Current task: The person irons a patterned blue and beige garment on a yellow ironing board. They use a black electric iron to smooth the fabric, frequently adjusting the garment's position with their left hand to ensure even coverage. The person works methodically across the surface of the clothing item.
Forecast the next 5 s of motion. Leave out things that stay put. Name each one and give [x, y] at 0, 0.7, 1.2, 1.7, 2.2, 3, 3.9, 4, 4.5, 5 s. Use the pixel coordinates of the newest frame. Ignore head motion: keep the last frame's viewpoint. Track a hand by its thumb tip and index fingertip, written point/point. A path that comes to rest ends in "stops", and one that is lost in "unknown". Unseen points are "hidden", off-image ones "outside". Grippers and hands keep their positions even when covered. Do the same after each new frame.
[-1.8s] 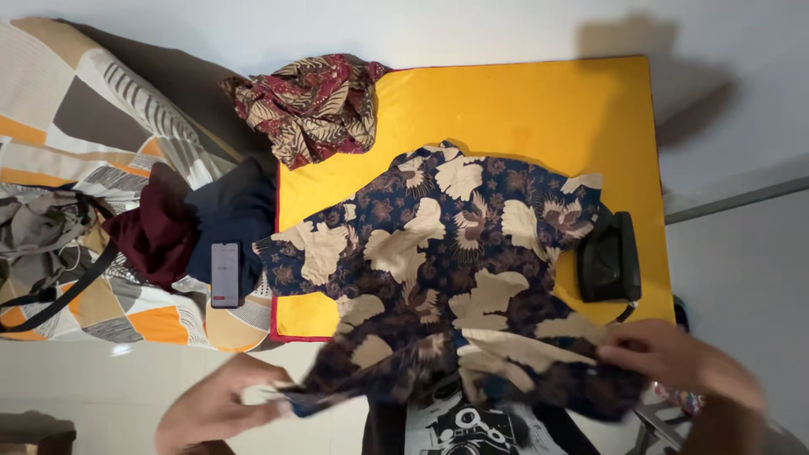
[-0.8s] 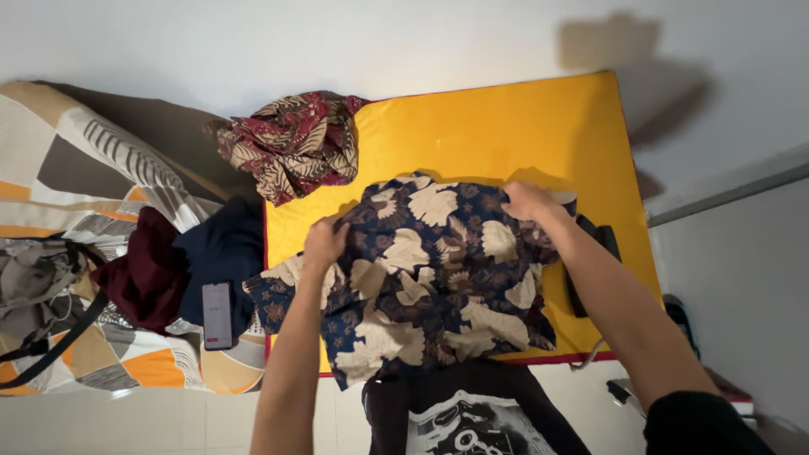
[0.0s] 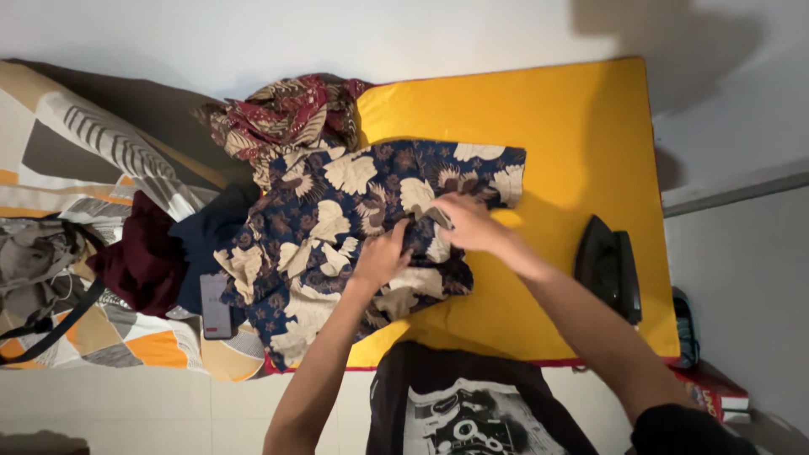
blue and beige patterned shirt: [360, 246] [366, 244] [368, 254] [369, 243] [382, 226] [368, 244] [373, 257] [374, 255] stops
black electric iron: [608, 269] [608, 269] [608, 269] [608, 269] [608, 269] [608, 269] [499, 200] [477, 190] [475, 160] [447, 187]
left hand: [412, 254]/[407, 228] [434, 217]/[436, 205] [395, 167]/[390, 150] [391, 147]/[387, 143] [420, 136]/[427, 115] [414, 185]/[406, 154] [408, 206]/[402, 172] [407, 205]/[400, 170] [406, 205]/[391, 166] [410, 206]/[394, 167]
right hand: [443, 225]/[433, 205] [485, 175]/[486, 156] [512, 165]/[516, 162] [517, 156]/[522, 155] [527, 131]/[529, 110] [561, 209]/[588, 185] [499, 195]/[516, 181] [478, 190]/[492, 174] [478, 165]/[487, 142] [457, 197]/[464, 183]

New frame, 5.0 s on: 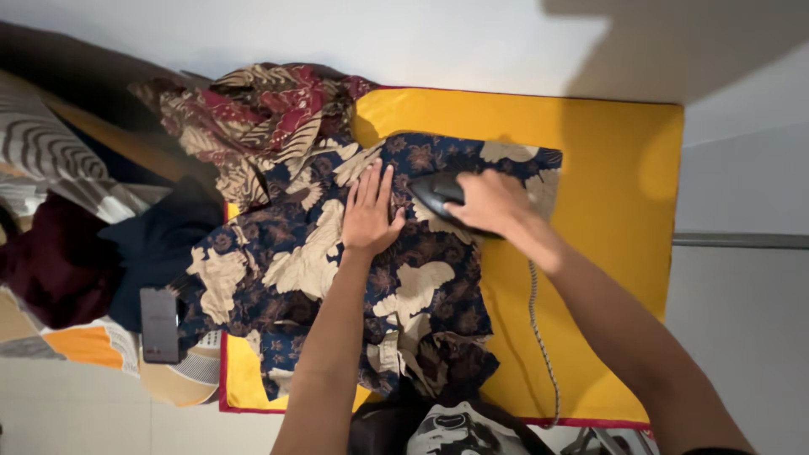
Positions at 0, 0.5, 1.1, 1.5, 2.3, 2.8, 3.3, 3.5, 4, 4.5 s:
black electric iron: [460, 205] [448, 183] [541, 182] [525, 176] [475, 180] [486, 177] [552, 179] [553, 180] [448, 200] [449, 184]
right hand: [456, 207]/[462, 191] [441, 180]/[454, 163] [536, 181]/[557, 166] [514, 176]/[530, 156] [464, 176]/[485, 165] [479, 174]/[496, 162] [543, 170]/[572, 159] [544, 174]/[569, 160] [448, 201]/[458, 180] [443, 186]/[459, 166]

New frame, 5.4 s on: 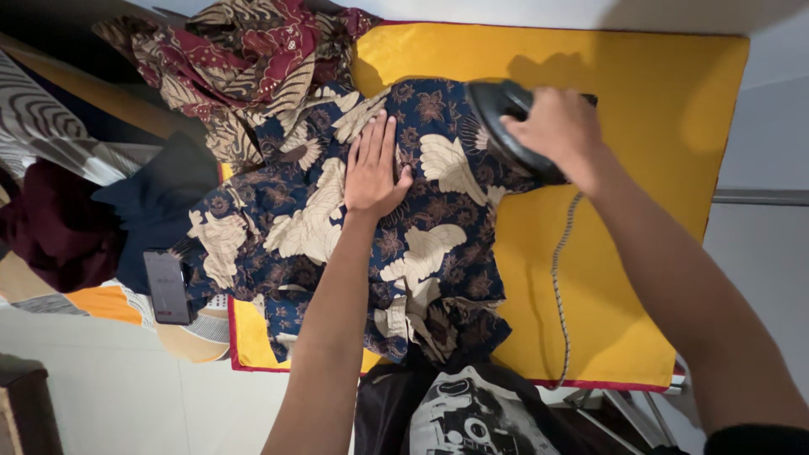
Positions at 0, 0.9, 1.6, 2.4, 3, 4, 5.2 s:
black electric iron: [517, 130] [526, 144] [499, 132] [495, 133] [495, 133] [496, 130] [524, 130]
right hand: [511, 122]/[534, 107] [520, 149]/[539, 127] [491, 123]/[507, 89] [488, 124]/[507, 97] [486, 132]/[513, 92] [487, 133]/[511, 87] [518, 131]/[537, 100]

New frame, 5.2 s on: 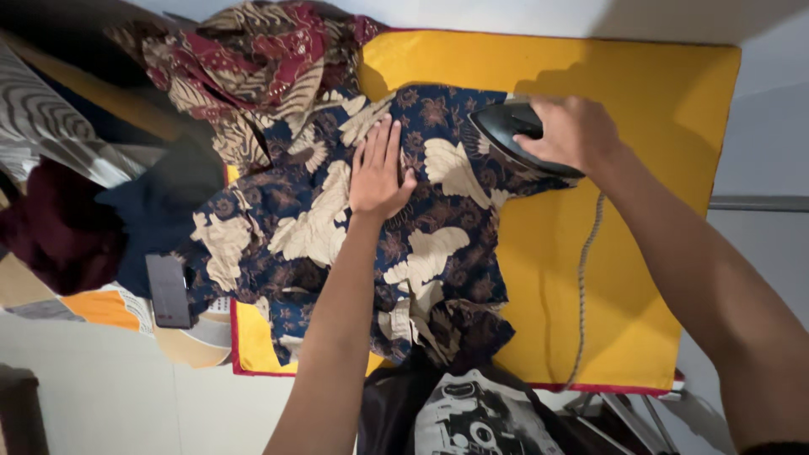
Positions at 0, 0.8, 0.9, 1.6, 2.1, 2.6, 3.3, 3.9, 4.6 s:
black electric iron: [526, 139] [518, 141] [518, 142] [519, 132] [579, 128] [484, 116] [492, 135] [519, 127] [503, 115]
right hand: [520, 140]/[538, 109] [518, 144]/[533, 120] [520, 142]/[538, 115] [513, 125]/[534, 98] [567, 126]/[594, 100] [475, 107]/[494, 88] [484, 123]/[505, 101] [512, 115]/[531, 91] [495, 105]/[515, 80]

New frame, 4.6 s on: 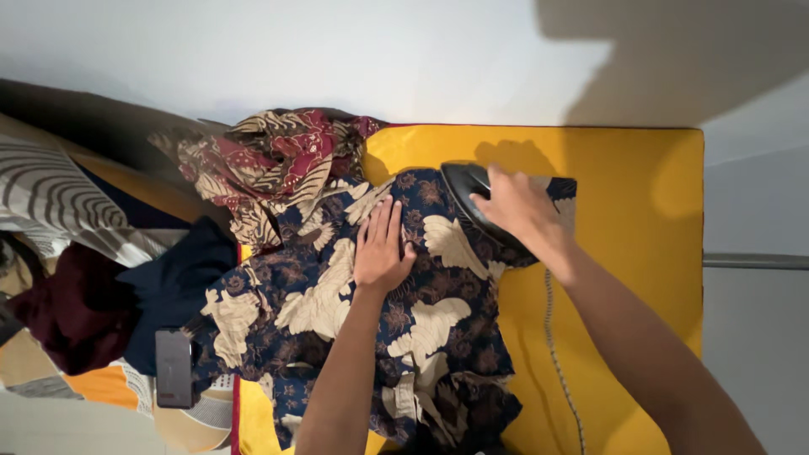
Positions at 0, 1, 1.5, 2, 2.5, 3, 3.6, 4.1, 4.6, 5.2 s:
blue and beige patterned shirt: [370, 298] [370, 295] [368, 294] [368, 293] [372, 300] [375, 307] [376, 307] stops
black electric iron: [487, 206] [480, 208] [485, 212] [482, 214] [485, 218] [489, 223] [492, 226] [493, 231] [490, 226] [549, 229]
left hand: [408, 246]/[394, 202] [406, 241]/[391, 196] [404, 240]/[391, 195] [406, 242]/[393, 198] [411, 247]/[397, 203] [412, 250]/[399, 207] [413, 251]/[400, 209] [415, 256]/[402, 213] stops
right hand: [479, 198]/[493, 179] [476, 201]/[487, 182] [481, 205]/[490, 185] [475, 207]/[492, 189] [472, 209]/[493, 189] [478, 215]/[498, 194] [479, 216]/[498, 193] [484, 223]/[502, 202] [480, 216]/[501, 195] [545, 228]/[560, 203]

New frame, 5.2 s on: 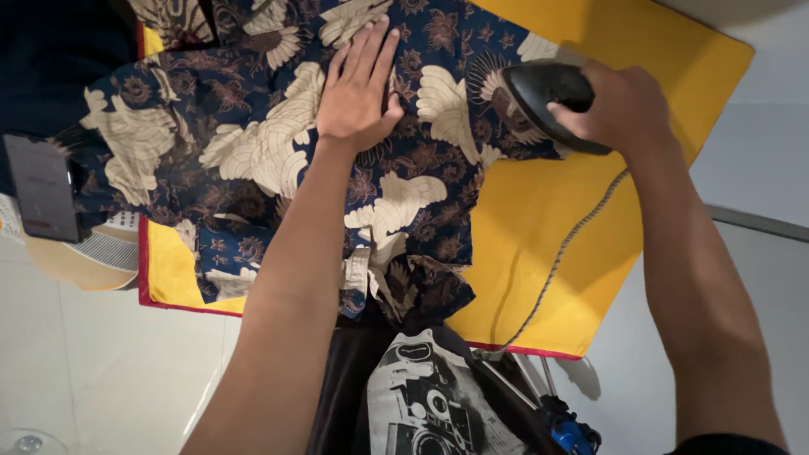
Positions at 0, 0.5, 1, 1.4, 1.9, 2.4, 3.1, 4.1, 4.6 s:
black electric iron: [560, 107] [522, 88] [518, 75] [517, 80] [560, 90] [500, 86] [537, 96] [593, 93] [496, 108]
right hand: [557, 104]/[588, 77] [522, 84]/[542, 45] [509, 54]/[539, 31] [505, 55]/[528, 28] [551, 74]/[583, 61] [493, 78]/[520, 53] [526, 85]/[553, 65] [584, 74]/[623, 70] [491, 92]/[517, 69]

